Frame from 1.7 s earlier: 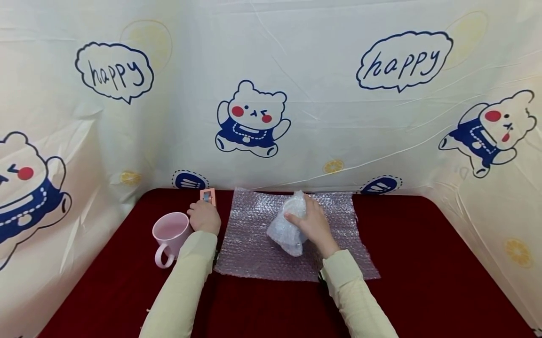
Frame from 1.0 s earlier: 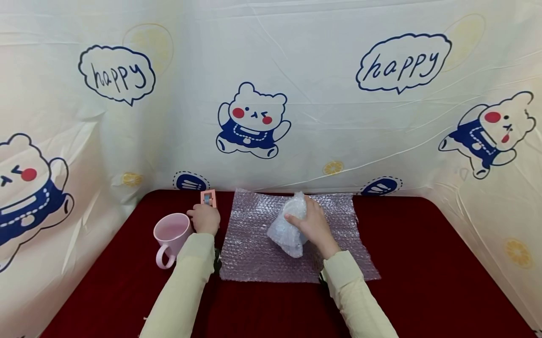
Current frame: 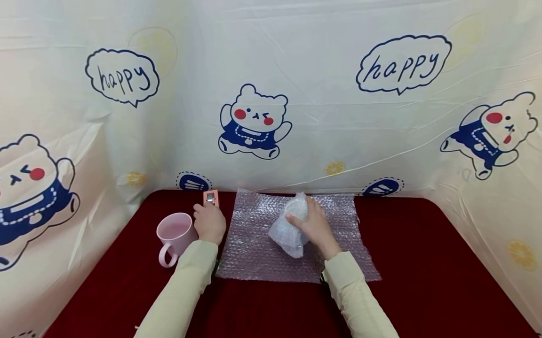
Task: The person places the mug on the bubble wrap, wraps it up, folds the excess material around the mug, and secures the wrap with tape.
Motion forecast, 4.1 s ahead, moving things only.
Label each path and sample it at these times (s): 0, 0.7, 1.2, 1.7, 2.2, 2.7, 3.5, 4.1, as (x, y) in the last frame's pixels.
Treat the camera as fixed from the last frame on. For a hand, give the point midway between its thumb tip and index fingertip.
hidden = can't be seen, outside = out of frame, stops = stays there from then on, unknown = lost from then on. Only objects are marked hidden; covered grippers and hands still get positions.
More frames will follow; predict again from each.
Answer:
left hand: (204, 209) (202, 213) (205, 217) (210, 222) (211, 228) (208, 225) (204, 228) (204, 228)

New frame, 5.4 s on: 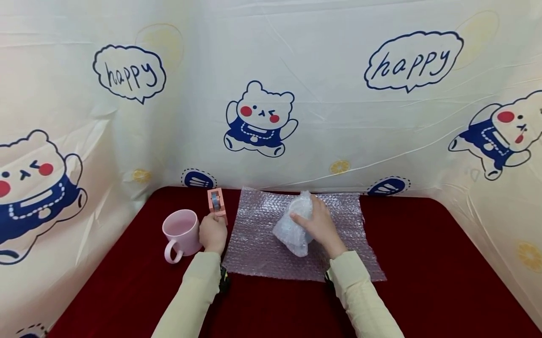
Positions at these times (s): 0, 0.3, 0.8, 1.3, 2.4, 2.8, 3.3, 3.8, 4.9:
strip of clear tape: (217, 211) (216, 212) (217, 212) (219, 218) (266, 208) (286, 205) (290, 206) (293, 205) (302, 199)
left hand: (209, 223) (212, 222) (212, 221) (214, 227) (263, 210) (282, 210) (286, 211) (289, 210) (291, 212)

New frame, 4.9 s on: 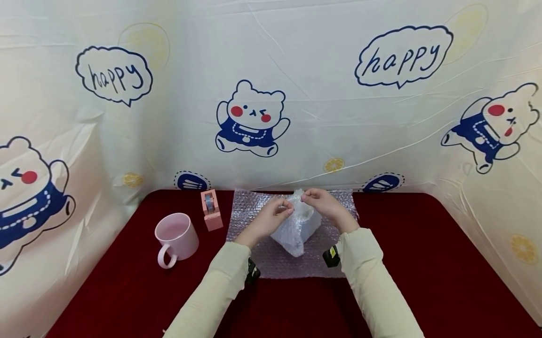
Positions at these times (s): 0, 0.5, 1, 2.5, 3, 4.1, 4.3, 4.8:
left hand: (286, 212) (286, 210) (283, 209) (284, 207) (286, 207) (294, 203) (294, 204) (290, 207)

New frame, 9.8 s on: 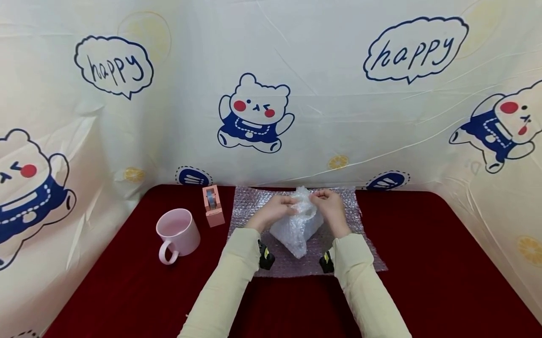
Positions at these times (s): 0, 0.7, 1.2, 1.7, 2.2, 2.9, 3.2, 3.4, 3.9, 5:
bubble-wrapped white mug: (298, 223) (297, 223) (297, 223) (297, 224) (297, 224) (297, 223) (297, 223) (298, 223) (297, 222) (377, 223)
left hand: (290, 206) (289, 207) (287, 206) (286, 205) (285, 203) (274, 197) (273, 197) (276, 198) (279, 197) (347, 205)
right hand: (305, 197) (306, 197) (306, 197) (304, 197) (301, 199) (313, 200) (316, 207) (313, 211) (312, 210) (371, 198)

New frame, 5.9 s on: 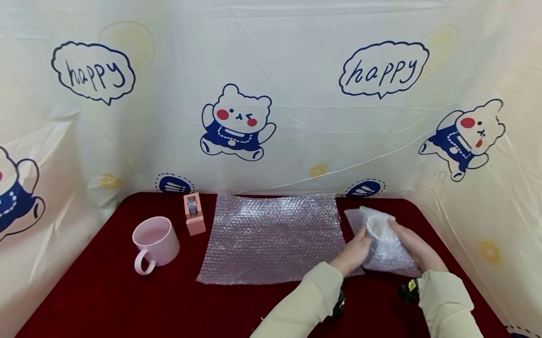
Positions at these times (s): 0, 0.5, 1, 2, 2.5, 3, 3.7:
left hand: (362, 231) (357, 230) (325, 224) (149, 229) (126, 254) (136, 260) (135, 252)

